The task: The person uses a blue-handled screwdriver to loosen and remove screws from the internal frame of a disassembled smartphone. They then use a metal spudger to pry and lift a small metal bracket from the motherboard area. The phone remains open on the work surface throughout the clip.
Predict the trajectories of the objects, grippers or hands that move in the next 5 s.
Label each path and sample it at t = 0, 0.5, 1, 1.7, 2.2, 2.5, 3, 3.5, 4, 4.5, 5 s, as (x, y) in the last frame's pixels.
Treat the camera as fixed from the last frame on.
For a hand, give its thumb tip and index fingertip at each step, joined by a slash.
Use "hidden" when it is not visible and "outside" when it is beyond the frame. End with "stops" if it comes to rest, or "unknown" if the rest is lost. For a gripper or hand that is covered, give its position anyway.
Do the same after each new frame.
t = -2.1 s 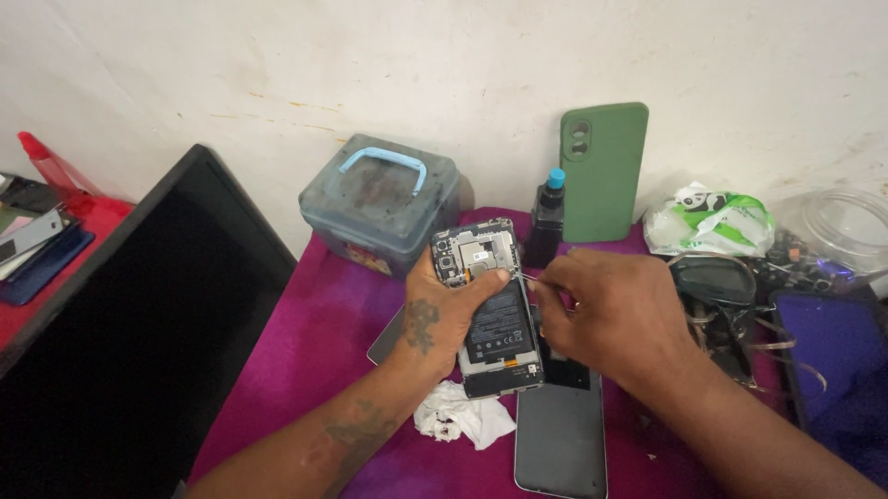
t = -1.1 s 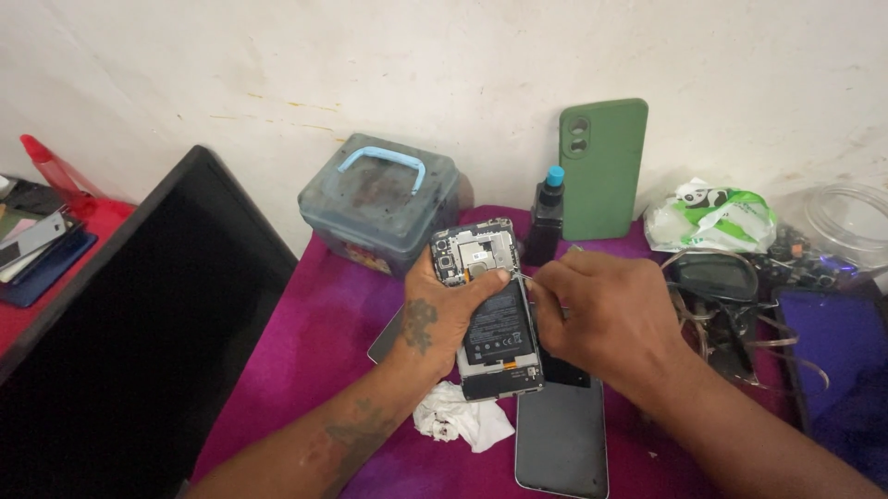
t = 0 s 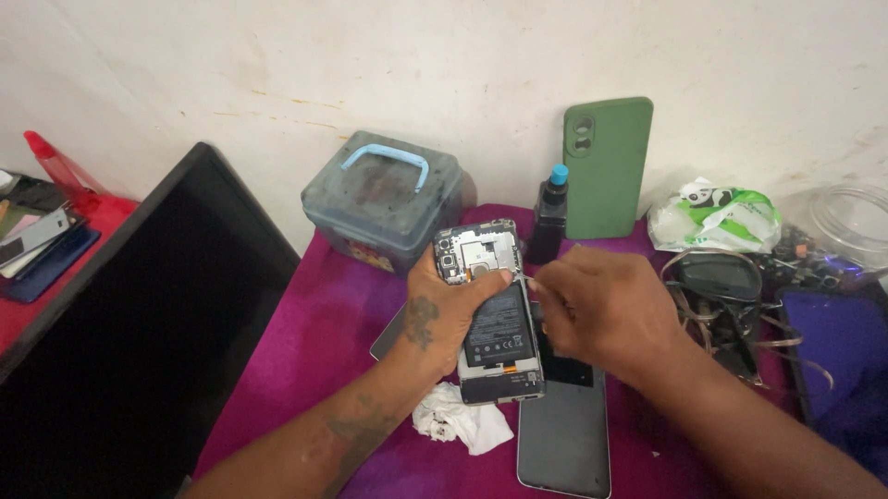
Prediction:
opened smartphone with exposed battery: (491, 312) (489, 313) (488, 313) (488, 309) (488, 305) (485, 301) (479, 298) stops
pink metal tweezers: (537, 283) (526, 286) (534, 283) (548, 290) (558, 289) (577, 268) (607, 341) (599, 371) stops
right hand: (541, 288)/(540, 294) (542, 285)/(538, 290) (539, 281)/(536, 293) (535, 283)/(536, 286) (544, 284)/(540, 278) (571, 266)/(576, 262) (573, 286)/(582, 287) (574, 289)/(611, 293) (603, 252)/(606, 259) (614, 303)/(580, 254) (602, 328)/(568, 258)

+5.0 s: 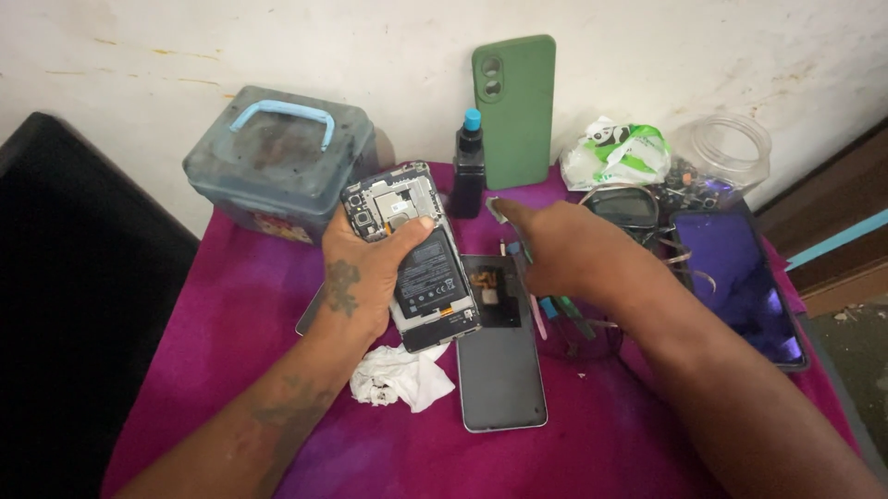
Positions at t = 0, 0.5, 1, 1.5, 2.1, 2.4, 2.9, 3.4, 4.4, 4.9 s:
blue-handled screwdriver: (540, 294) (540, 294) (544, 291) (541, 281) (538, 269) (537, 262) (547, 229) (578, 163) (552, 188) (545, 192)
left hand: (440, 218)/(401, 204) (440, 219)/(404, 205) (443, 217)/(405, 201) (441, 216)/(402, 200) (442, 215)/(401, 201) (442, 217)/(403, 202) (453, 227)/(415, 209) (441, 226)/(412, 205) (437, 225)/(401, 196) (437, 232)/(390, 176)
right hand: (535, 270)/(498, 208) (539, 272)/(503, 211) (540, 278)/(498, 205) (535, 291)/(497, 225) (527, 292)/(499, 231) (525, 265)/(502, 193) (544, 222)/(522, 159) (577, 147)/(592, 81) (549, 191)/(624, 98) (542, 195)/(607, 108)

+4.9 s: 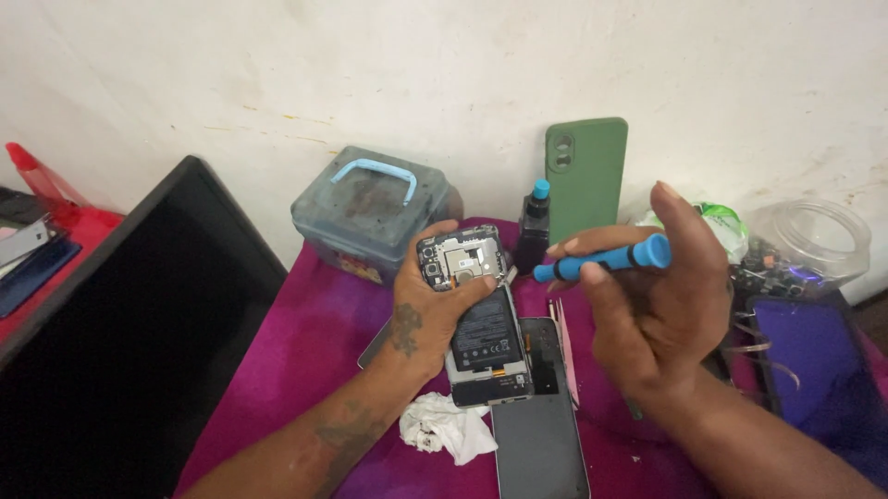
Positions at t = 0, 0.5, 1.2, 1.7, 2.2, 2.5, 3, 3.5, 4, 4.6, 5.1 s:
blue-handled screwdriver: (597, 263) (586, 267) (587, 260) (588, 259) (588, 257) (588, 257) (600, 246) stops
right hand: (595, 264)/(660, 195) (586, 269)/(641, 202) (588, 260)/(643, 191) (588, 258)/(643, 188) (591, 257)/(647, 184) (590, 255)/(647, 184) (604, 242)/(665, 165) (601, 238)/(659, 162) stops

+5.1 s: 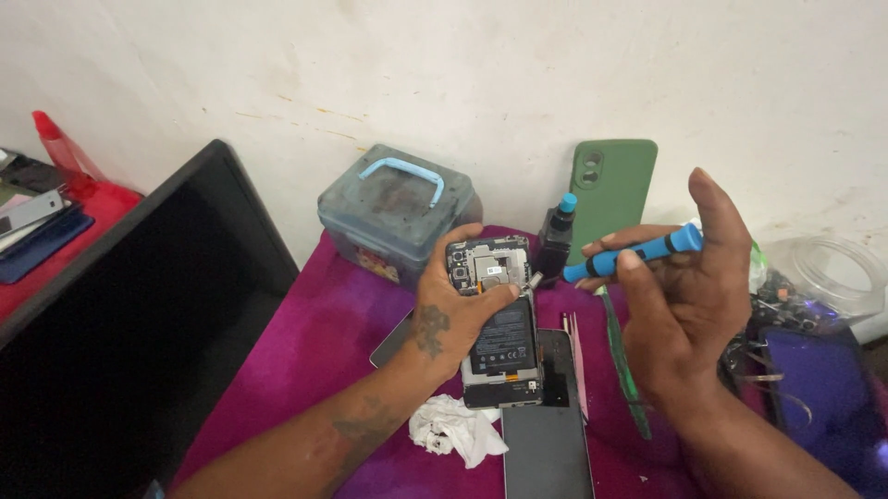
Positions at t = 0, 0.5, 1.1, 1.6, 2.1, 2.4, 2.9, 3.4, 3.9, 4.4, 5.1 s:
blue-handled screwdriver: (627, 258) (627, 258) (626, 259) (621, 261) (621, 262) (604, 278) (615, 262) (610, 261) (623, 259) (629, 240) (631, 241)
right hand: (635, 254)/(700, 184) (631, 255)/(697, 186) (629, 255)/(694, 189) (625, 259)/(686, 194) (625, 261)/(681, 198) (602, 293)/(656, 226) (605, 263)/(679, 185) (607, 261)/(669, 183) (622, 261)/(709, 172) (630, 237)/(713, 155) (627, 232)/(703, 156)

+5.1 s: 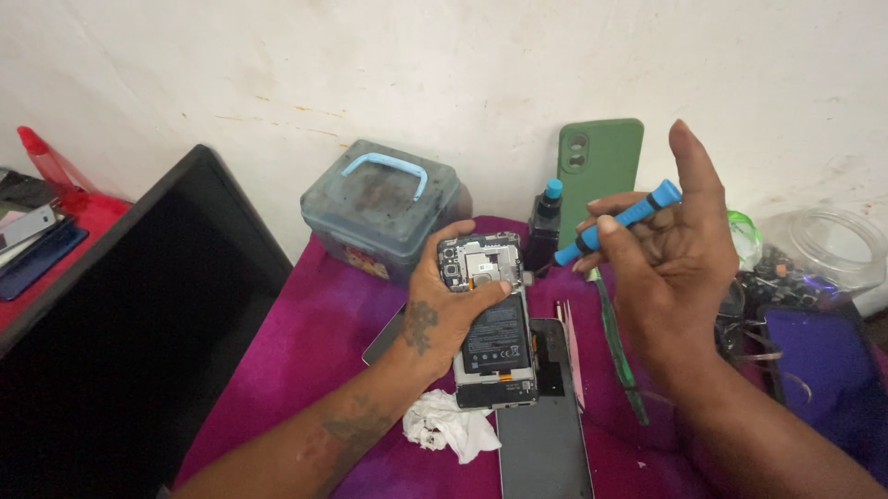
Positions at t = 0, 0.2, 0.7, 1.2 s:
right hand: (609, 219)/(682, 135) (608, 219)/(679, 135) (608, 220)/(678, 135) (610, 244)/(697, 138)

